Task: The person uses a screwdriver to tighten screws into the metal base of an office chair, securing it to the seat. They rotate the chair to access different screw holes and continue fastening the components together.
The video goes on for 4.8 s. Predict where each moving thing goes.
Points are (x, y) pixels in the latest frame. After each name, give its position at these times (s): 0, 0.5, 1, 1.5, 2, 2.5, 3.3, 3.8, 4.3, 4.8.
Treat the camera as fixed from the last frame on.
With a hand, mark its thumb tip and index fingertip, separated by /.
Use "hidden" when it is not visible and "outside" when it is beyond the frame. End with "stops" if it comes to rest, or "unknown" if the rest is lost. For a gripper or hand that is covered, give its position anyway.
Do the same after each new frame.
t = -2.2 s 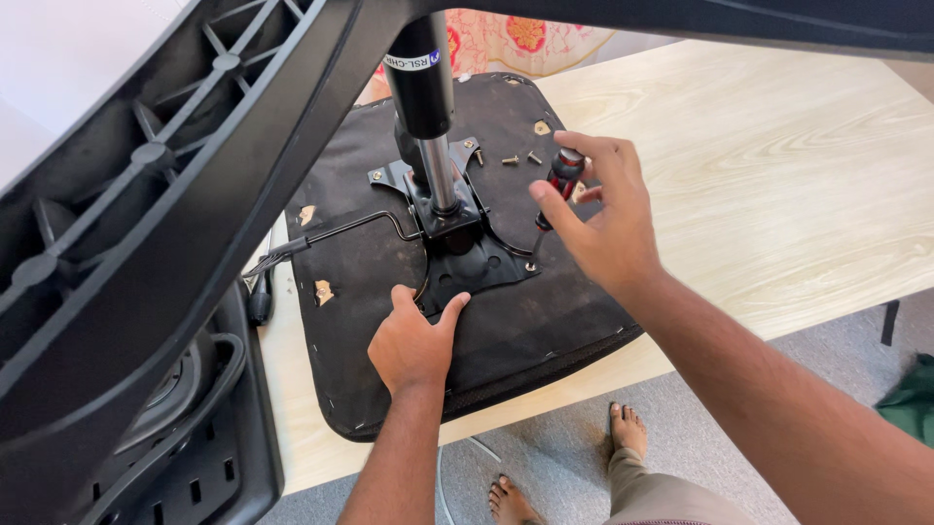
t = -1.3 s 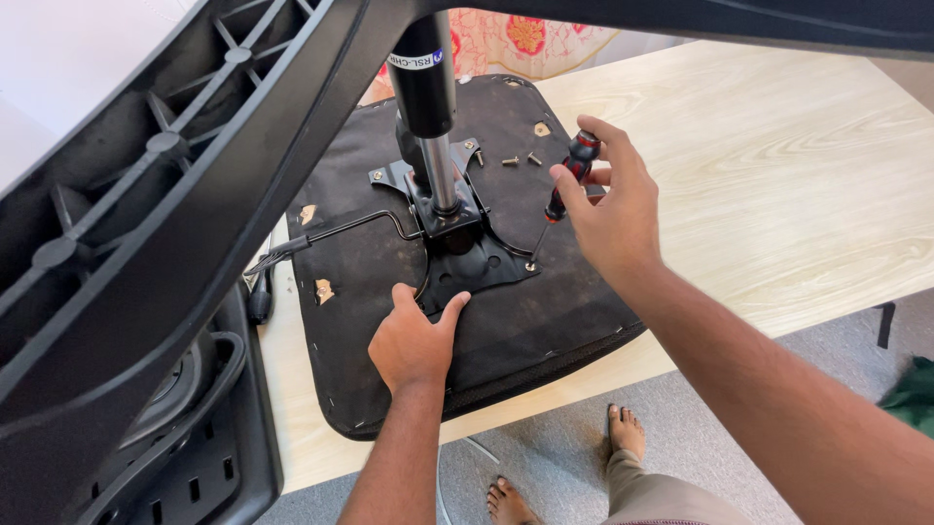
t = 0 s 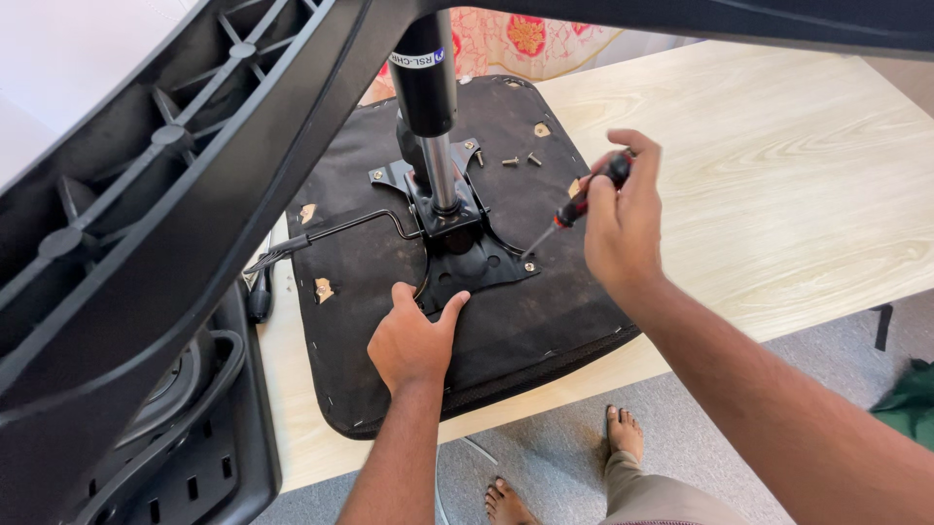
red and black screwdriver: (582, 201) (555, 262) (569, 253) (568, 251) (570, 255) (569, 256) (462, 242) (426, 224) (418, 224) (398, 230)
small silver screw: hidden hidden hidden hidden (383, 300) hidden hidden (422, 301) stops
left hand: (466, 295)/(413, 302) (466, 292)/(413, 300) (460, 296)/(415, 295) (452, 296)/(409, 291) (387, 302)/(396, 281) (417, 302)/(411, 290) (426, 303)/(416, 290) (428, 302)/(419, 308) stops
right hand: (596, 177)/(608, 132) (531, 284)/(533, 250) (535, 271)/(553, 235) (534, 262)/(558, 231) (539, 265)/(559, 240) (540, 265)/(559, 244) (489, 193)/(464, 191) (440, 172)/(412, 178) (421, 171)/(398, 181) (382, 184)/(364, 173)

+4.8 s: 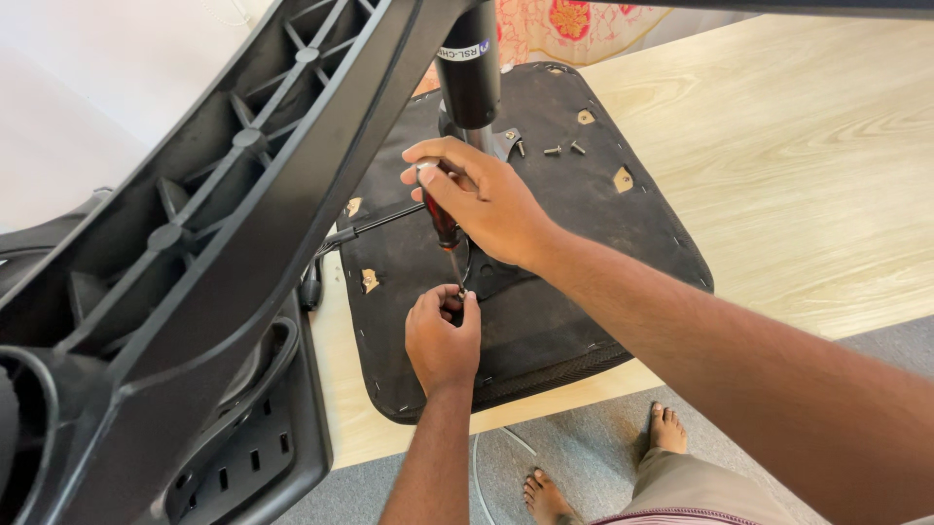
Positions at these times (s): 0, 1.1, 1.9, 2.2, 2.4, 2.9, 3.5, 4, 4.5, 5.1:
red and black screwdriver: (442, 220) (409, 229) (368, 268) (366, 264) (371, 262) (367, 260) (369, 273) (339, 298) (341, 294) (351, 297)
left hand: (470, 295)/(458, 296) (464, 296)/(456, 298) (464, 298)/(451, 290) (463, 297)/(452, 295) (465, 300)/(452, 303) (461, 300)/(450, 313) (463, 301)/(445, 294) (458, 293)/(428, 276) (463, 299)/(439, 288) (455, 295)/(432, 286)
right hand: (428, 174)/(411, 162) (399, 240)/(365, 193) (360, 294)/(339, 240) (367, 280)/(328, 238) (366, 280)/(323, 232) (366, 279)/(319, 232) (361, 288)/(316, 249) (355, 311)/(295, 287) (351, 313)/(310, 286) (370, 308)/(313, 276)

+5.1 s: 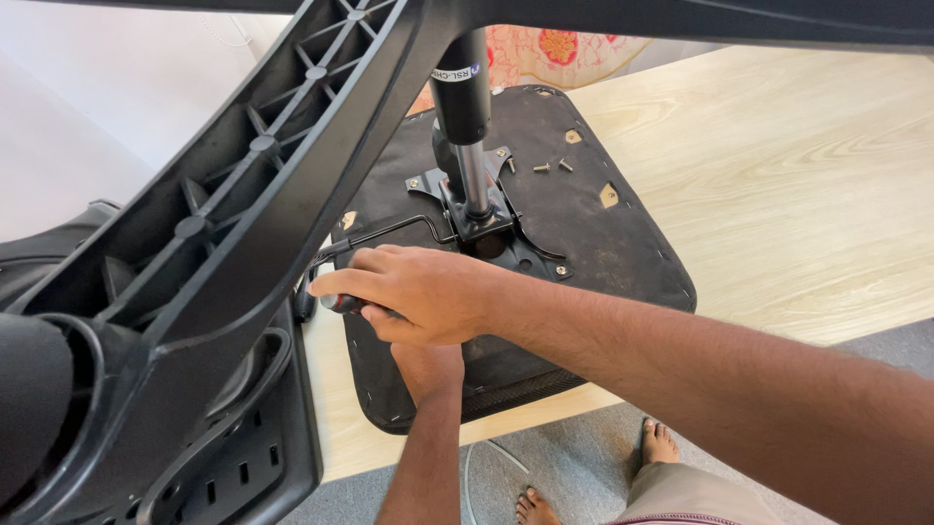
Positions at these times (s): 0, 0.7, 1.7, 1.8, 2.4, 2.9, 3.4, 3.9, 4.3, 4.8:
red and black screwdriver: (350, 303) (372, 283) (390, 261) (377, 261) (399, 265) (382, 263) (405, 255) (395, 258) (386, 275) (400, 273)
left hand: (449, 305)/(427, 297) (453, 311)/(439, 312) (460, 313)/(446, 309) (458, 313)/(445, 308) (458, 313)/(446, 311) (457, 313)/(446, 313) (459, 314)/(445, 306) (458, 315)/(444, 311) stops
right hand: (369, 315)/(315, 283) (362, 303)/(319, 263) (366, 274)/(325, 248) (363, 286)/(329, 246) (378, 278)/(328, 245) (376, 276)/(327, 239) (393, 275)/(351, 225) (391, 276)/(351, 230) (384, 297)/(331, 254) (382, 294)/(353, 257)

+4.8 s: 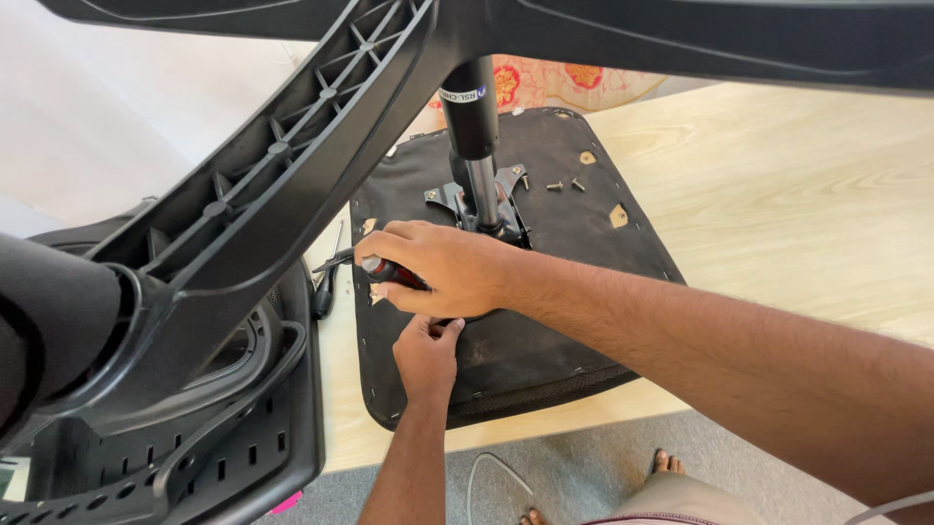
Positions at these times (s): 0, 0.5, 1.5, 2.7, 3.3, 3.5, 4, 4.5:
red and black screwdriver: (401, 276) (406, 262) (400, 272) (392, 264) (396, 264) (397, 259) (401, 252) (408, 265)
left hand: (459, 322)/(451, 317) (460, 324)/(449, 313) (463, 324)/(454, 316) (464, 327)/(450, 310) (465, 329)/(452, 313) (467, 328)/(453, 312) (440, 294)/(434, 301) (445, 294)/(441, 304)
right hand: (385, 294)/(360, 260) (396, 275)/(346, 239) (400, 283)/(353, 252) (383, 284)/(347, 239) (389, 284)/(353, 246) (379, 278)/(362, 231) (385, 279)/(374, 232) (393, 281)/(377, 246)

